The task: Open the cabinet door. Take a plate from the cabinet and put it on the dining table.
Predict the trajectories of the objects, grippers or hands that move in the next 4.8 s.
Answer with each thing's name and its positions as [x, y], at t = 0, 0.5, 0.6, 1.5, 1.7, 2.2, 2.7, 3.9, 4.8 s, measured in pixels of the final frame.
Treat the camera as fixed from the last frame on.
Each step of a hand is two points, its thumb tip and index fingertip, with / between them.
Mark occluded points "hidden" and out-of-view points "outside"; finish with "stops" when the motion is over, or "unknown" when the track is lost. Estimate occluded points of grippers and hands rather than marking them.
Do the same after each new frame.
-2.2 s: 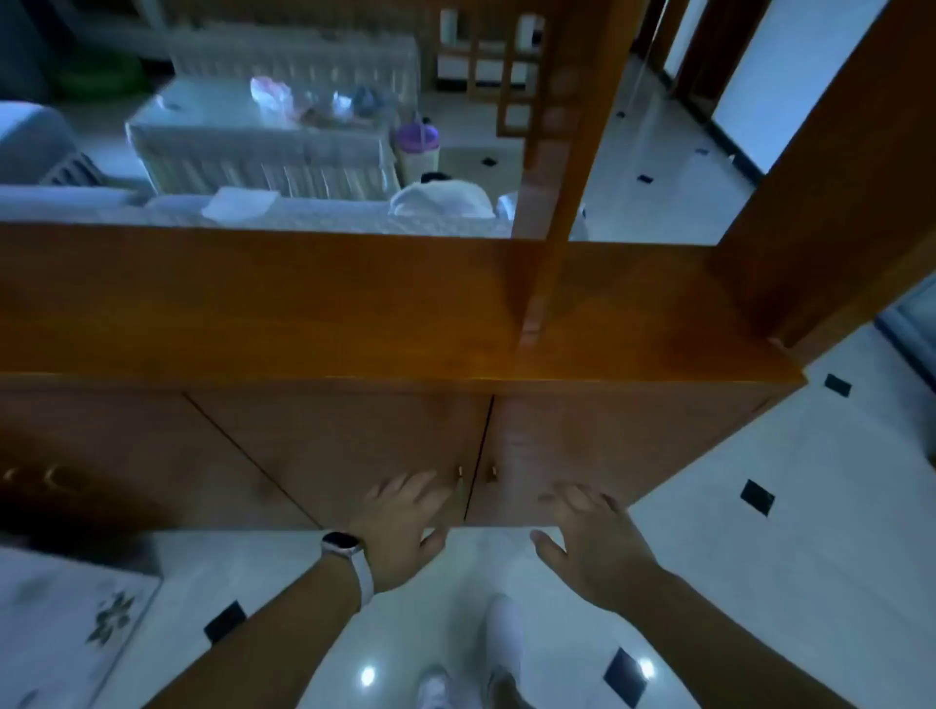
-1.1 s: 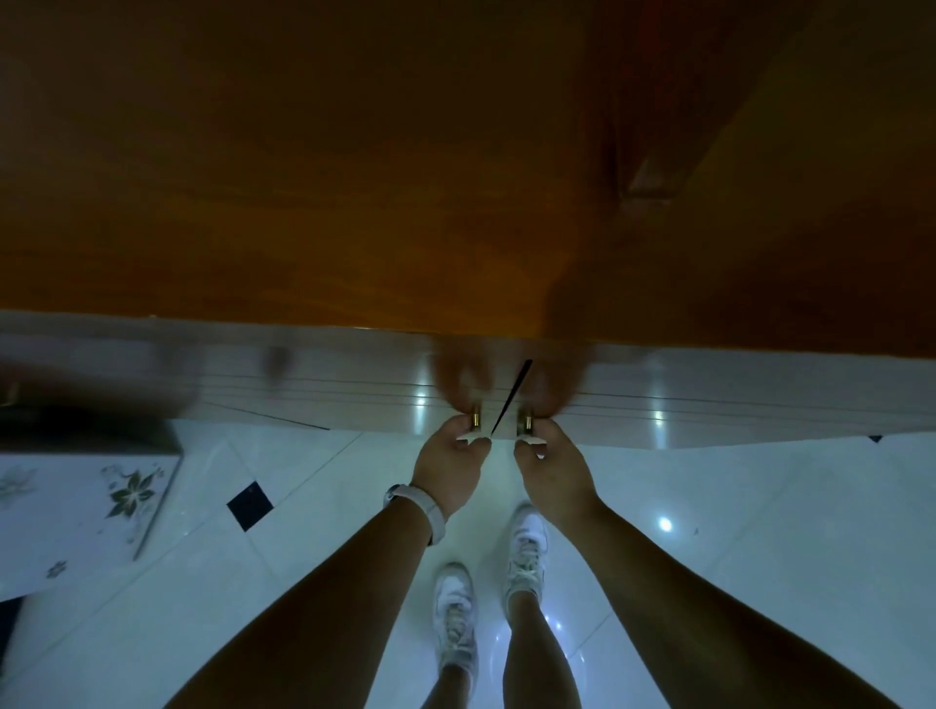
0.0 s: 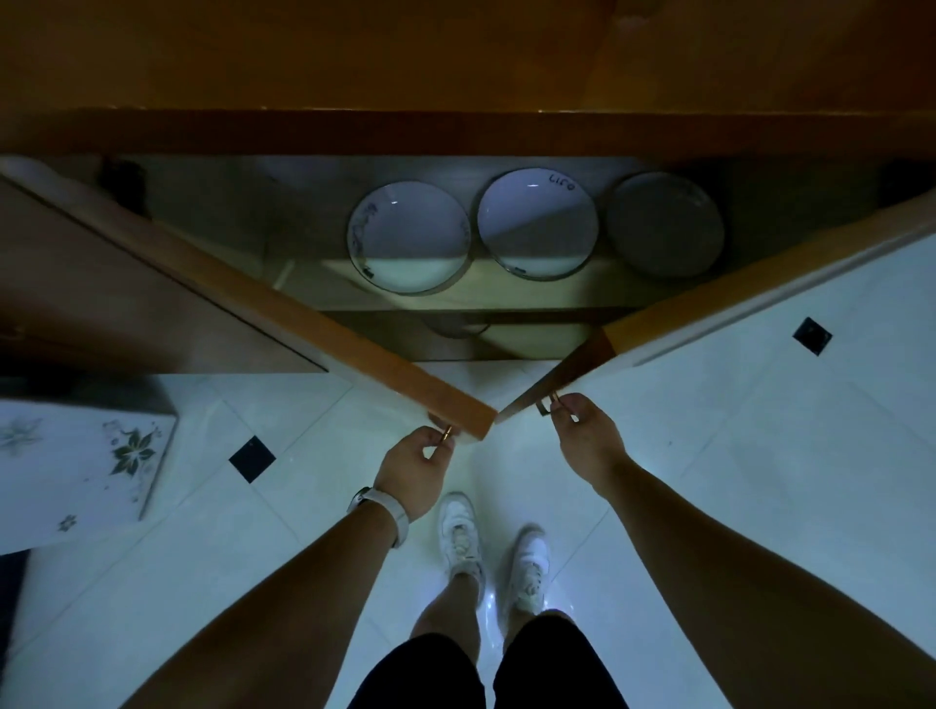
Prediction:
wooden cabinet door: [285, 322] [260, 345] [255, 353] [285, 401] [278, 404] [238, 409] [215, 403] [167, 378] [167, 378]
wooden cabinet door: [702, 311] [749, 343] [752, 349] [797, 389] [822, 405] [873, 436] [934, 461] [791, 399] [791, 399]
left hand: [449, 439]/[450, 449] [445, 503]/[439, 494] [446, 512]/[431, 501] [389, 555]/[307, 520] [355, 575]/[229, 524] [214, 690]/[155, 616] [257, 670]/[200, 588] [279, 464]/[277, 411] [334, 332]/[330, 303]
right hand: [558, 403]/[554, 403] [588, 475]/[593, 471] [593, 492]/[602, 488] [692, 531]/[799, 467] [739, 566]/[886, 484] outside outside [587, 474]/[606, 401] [419, 345]/[443, 312]

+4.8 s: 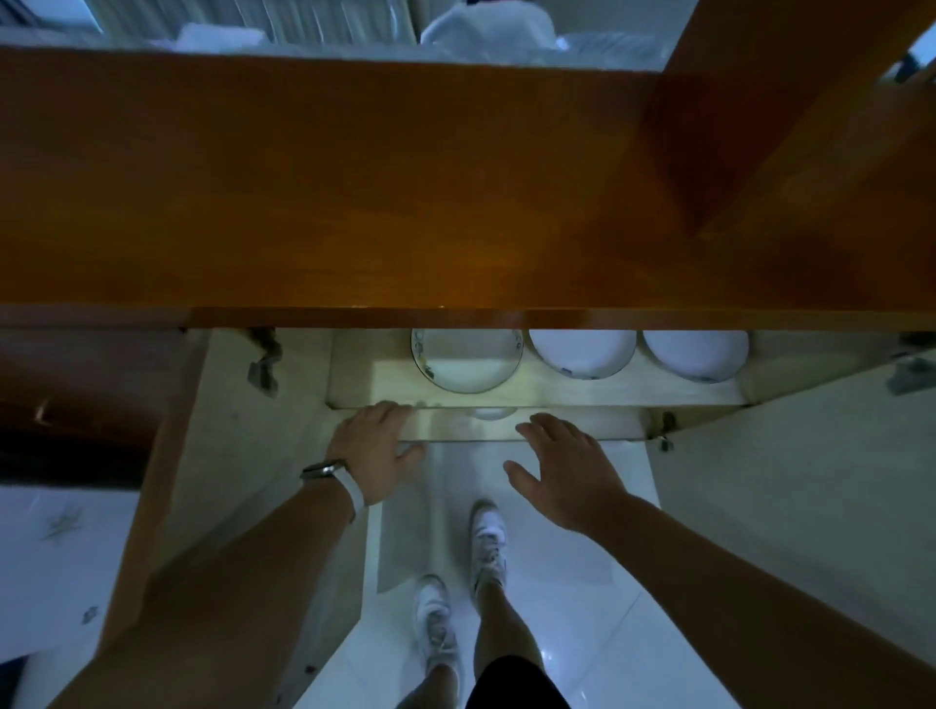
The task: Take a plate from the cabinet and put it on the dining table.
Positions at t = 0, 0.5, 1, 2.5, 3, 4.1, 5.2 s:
white plate with cartoon cats: [467, 352] [467, 352] [466, 339] [516, 470] [707, 629] hidden hidden
left hand: [420, 443]/[409, 411] [432, 379]/[410, 365] [424, 342]/[415, 337] [435, 464]/[439, 441] [566, 565]/[597, 534] unknown
right hand: [507, 463]/[521, 426] [505, 393]/[522, 369] [498, 361]/[513, 342] [585, 511]/[595, 471] outside/[837, 654] unknown

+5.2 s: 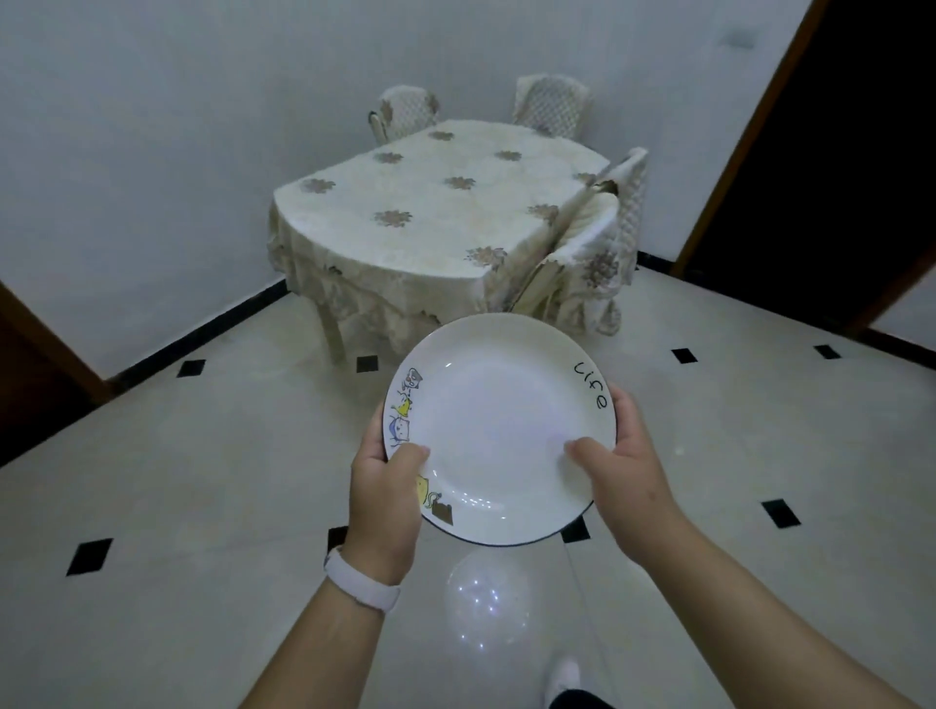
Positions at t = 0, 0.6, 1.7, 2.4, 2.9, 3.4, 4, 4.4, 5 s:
white plate with cartoon cats: [499, 428] [653, 295] [736, 200] [729, 163] [803, 137] [779, 129] [700, 89] [654, 90] [618, 87]
left hand: [423, 451]/[421, 396] [588, 305]/[591, 258] [689, 205]/[703, 177] [689, 167]/[701, 145] [768, 137]/[779, 118] [750, 130]/[754, 116] [676, 96]/[677, 83] [633, 97]/[637, 79] [611, 89]/[602, 81]
right hand: [569, 446]/[572, 383] [713, 312]/[720, 266] [776, 216]/[783, 187] [759, 178]/[765, 155] [830, 152]/[835, 134] [804, 138]/[805, 124] [721, 93]/[720, 77] [671, 93]/[668, 80] [630, 88]/[621, 81]

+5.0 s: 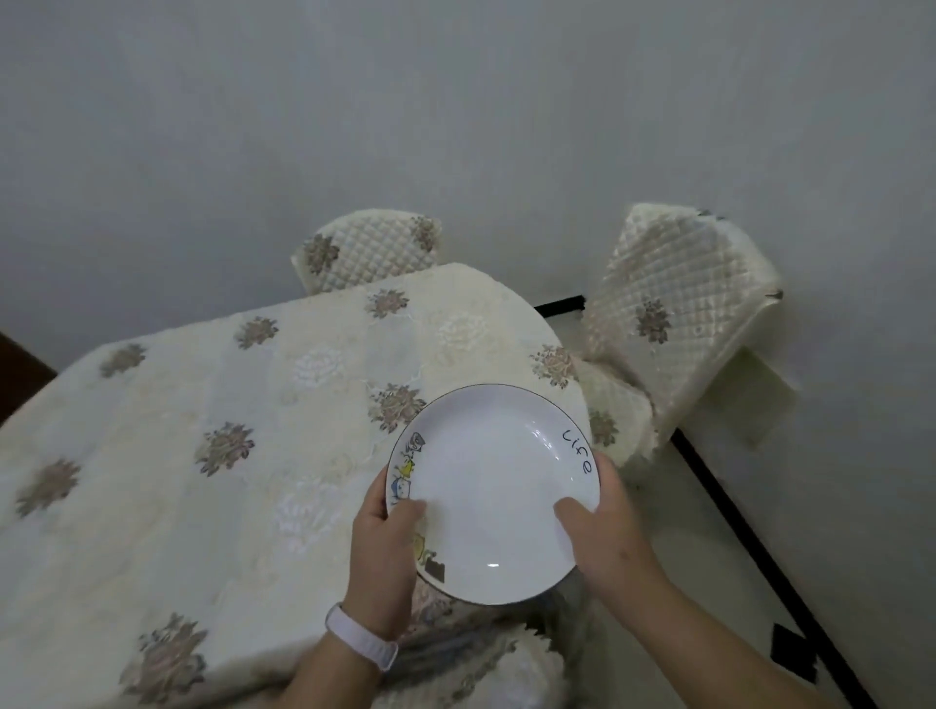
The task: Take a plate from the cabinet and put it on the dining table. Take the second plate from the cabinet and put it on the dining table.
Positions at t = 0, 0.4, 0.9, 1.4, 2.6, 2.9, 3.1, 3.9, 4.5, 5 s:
white plate with cartoon cats: [493, 494] [408, 515] [380, 505] [370, 511] [369, 513] [369, 513] [369, 513] [369, 513] hidden hidden
left hand: [422, 507]/[421, 457] [337, 553]/[327, 496] [320, 529]/[311, 491] [323, 539]/[323, 504] [321, 568]/[297, 545] [318, 600]/[296, 574] [315, 654]/[287, 623] outside unknown
right hand: [562, 511]/[554, 460] [477, 513]/[462, 467] [440, 504]/[429, 468] [421, 508]/[413, 479] [411, 487]/[415, 467] [384, 525]/[380, 494] [376, 562]/[369, 529] outside unknown

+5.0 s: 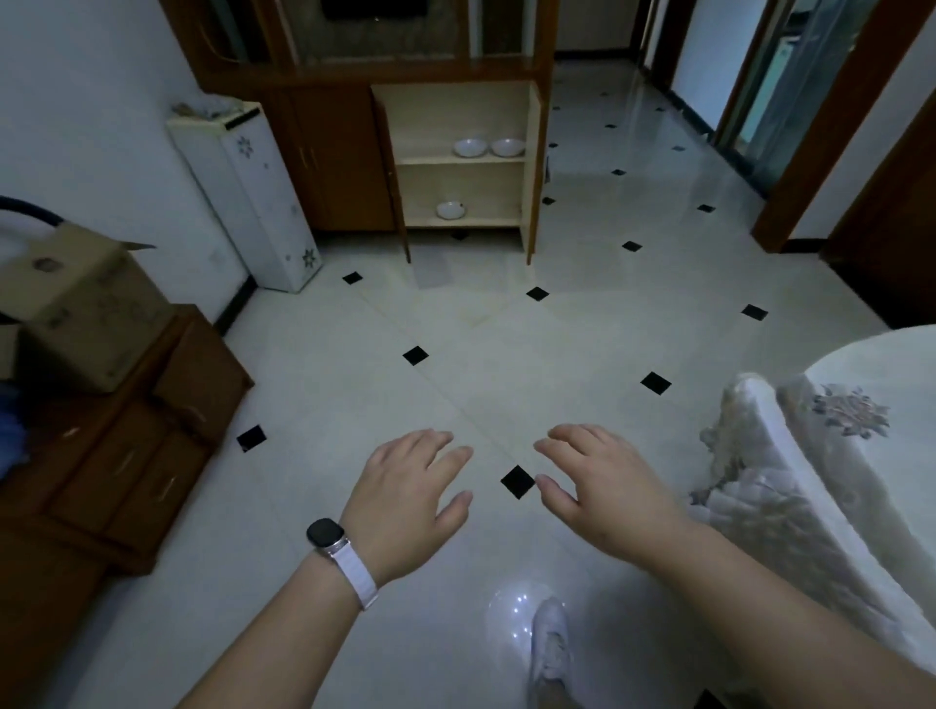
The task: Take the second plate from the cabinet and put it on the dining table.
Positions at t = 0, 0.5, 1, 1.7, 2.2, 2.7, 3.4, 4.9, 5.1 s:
left hand: [461, 496]/[458, 462] [514, 325]/[503, 313] [459, 267]/[452, 256] [398, 175]/[398, 178] [421, 151]/[420, 146] [445, 122]/[443, 115] [417, 100]/[417, 101] [450, 87]/[450, 90] [448, 93]/[447, 98]
right hand: [545, 482]/[546, 453] [564, 319]/[564, 303] [509, 261]/[509, 249] [445, 178]/[452, 171] [454, 149]/[458, 147] [473, 115]/[476, 115] [441, 99]/[446, 98] [476, 86]/[478, 88] [479, 93]/[482, 97]

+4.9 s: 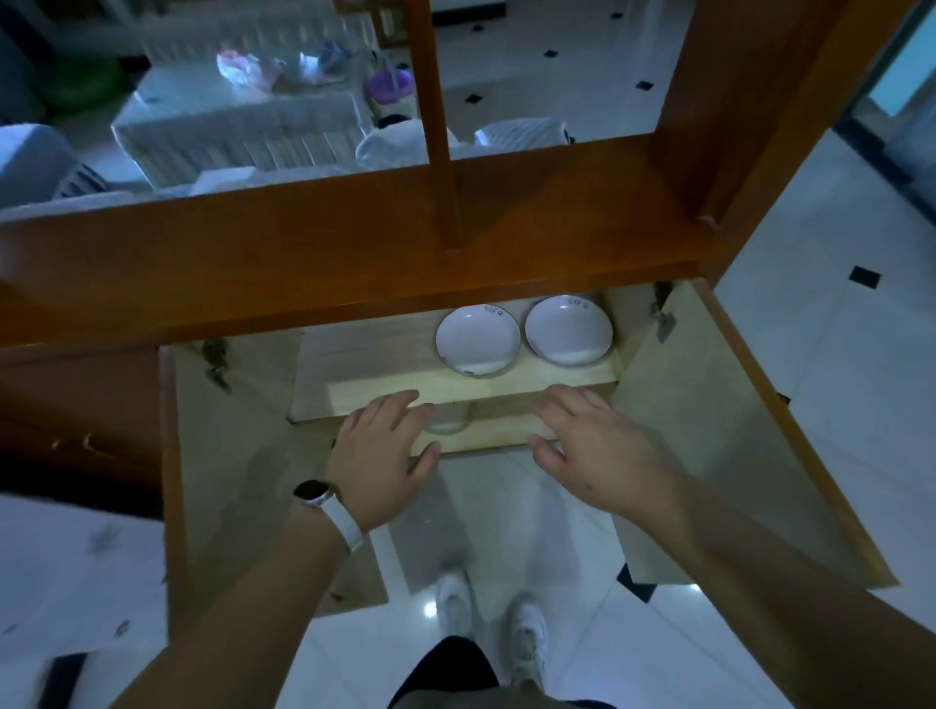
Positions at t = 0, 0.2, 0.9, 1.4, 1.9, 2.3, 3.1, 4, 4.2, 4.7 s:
white plate with cartoon cats: [478, 339] [478, 339] [478, 339] [478, 337] [478, 341] [479, 358] [547, 379] [686, 333] [814, 420] outside
left hand: [431, 447]/[426, 417] [419, 413]/[415, 393] [431, 377]/[424, 374] [435, 346]/[424, 338] [440, 352]/[441, 339] [441, 368]/[437, 354] [496, 393]/[494, 355] [607, 316]/[637, 263] [716, 373]/[769, 319] outside
right hand: [536, 440]/[534, 411] [536, 413]/[539, 396] [502, 374]/[511, 374] [498, 351]/[500, 353] [501, 364]/[505, 344] [512, 377]/[514, 362] [599, 400]/[600, 372] [753, 402]/[816, 334] [884, 538]/outside unknown

